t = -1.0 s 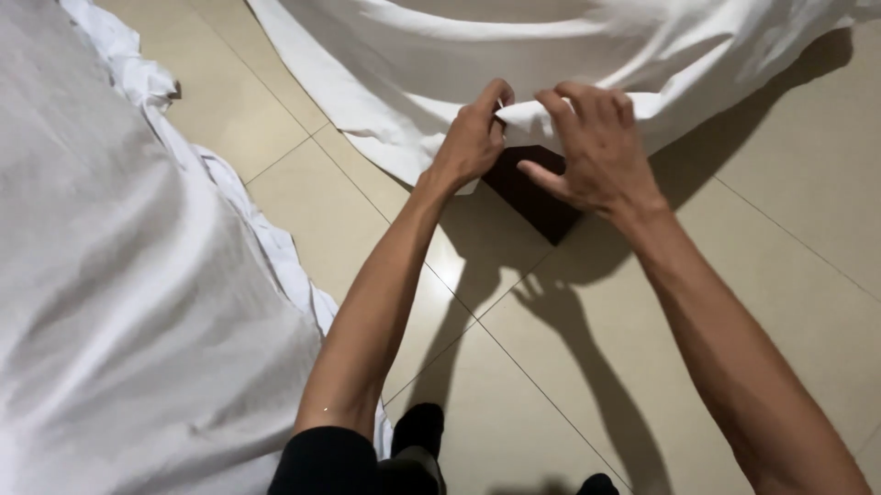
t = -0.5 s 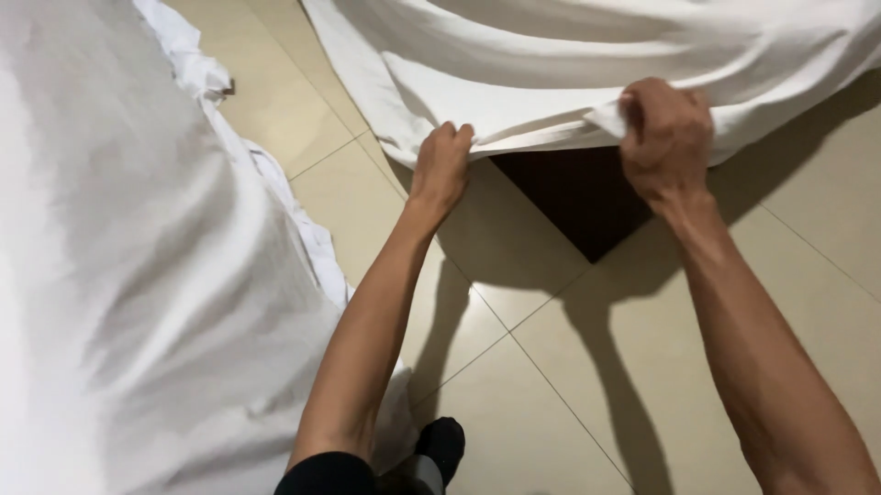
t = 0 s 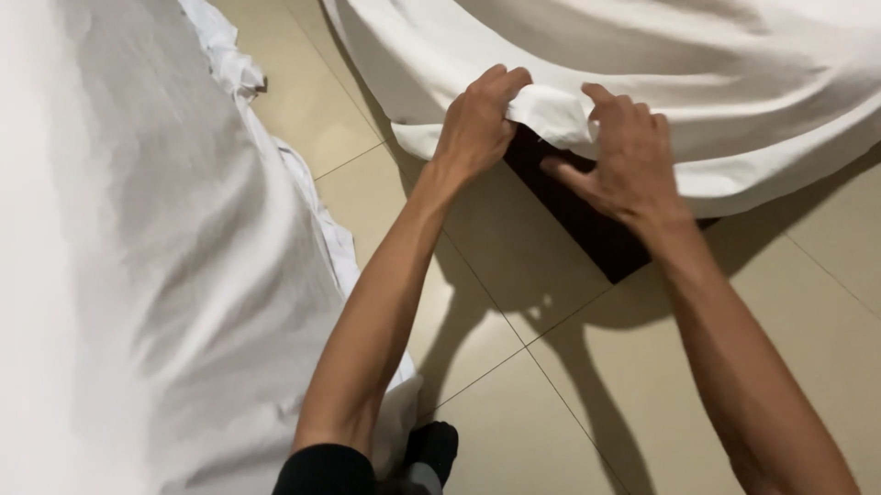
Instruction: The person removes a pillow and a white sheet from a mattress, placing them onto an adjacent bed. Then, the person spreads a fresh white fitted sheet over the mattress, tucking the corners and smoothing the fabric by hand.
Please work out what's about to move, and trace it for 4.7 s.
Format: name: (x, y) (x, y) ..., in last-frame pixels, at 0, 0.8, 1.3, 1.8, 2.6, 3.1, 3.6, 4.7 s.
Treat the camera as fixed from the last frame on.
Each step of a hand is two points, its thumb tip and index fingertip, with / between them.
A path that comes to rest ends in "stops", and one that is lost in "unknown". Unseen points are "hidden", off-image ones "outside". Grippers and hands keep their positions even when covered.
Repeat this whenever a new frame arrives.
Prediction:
white fitted sheet: (592, 62) (604, 62) (581, 50) (568, 63) (511, 48) (507, 42) (486, 55) (535, 81)
left hand: (501, 113)/(526, 85) (456, 134)/(464, 124) (484, 121)/(480, 110) (563, 133)/(552, 118) (548, 140)/(553, 116) (560, 133)/(565, 123) (588, 157)/(590, 118) (555, 132)/(569, 120)
right hand: (554, 163)/(588, 93) (680, 128)/(668, 91) (636, 127)/(649, 103) (690, 156)/(704, 133) (644, 155)/(656, 141) (643, 164)/(644, 146) (630, 199)/(637, 137) (677, 156)/(697, 128)

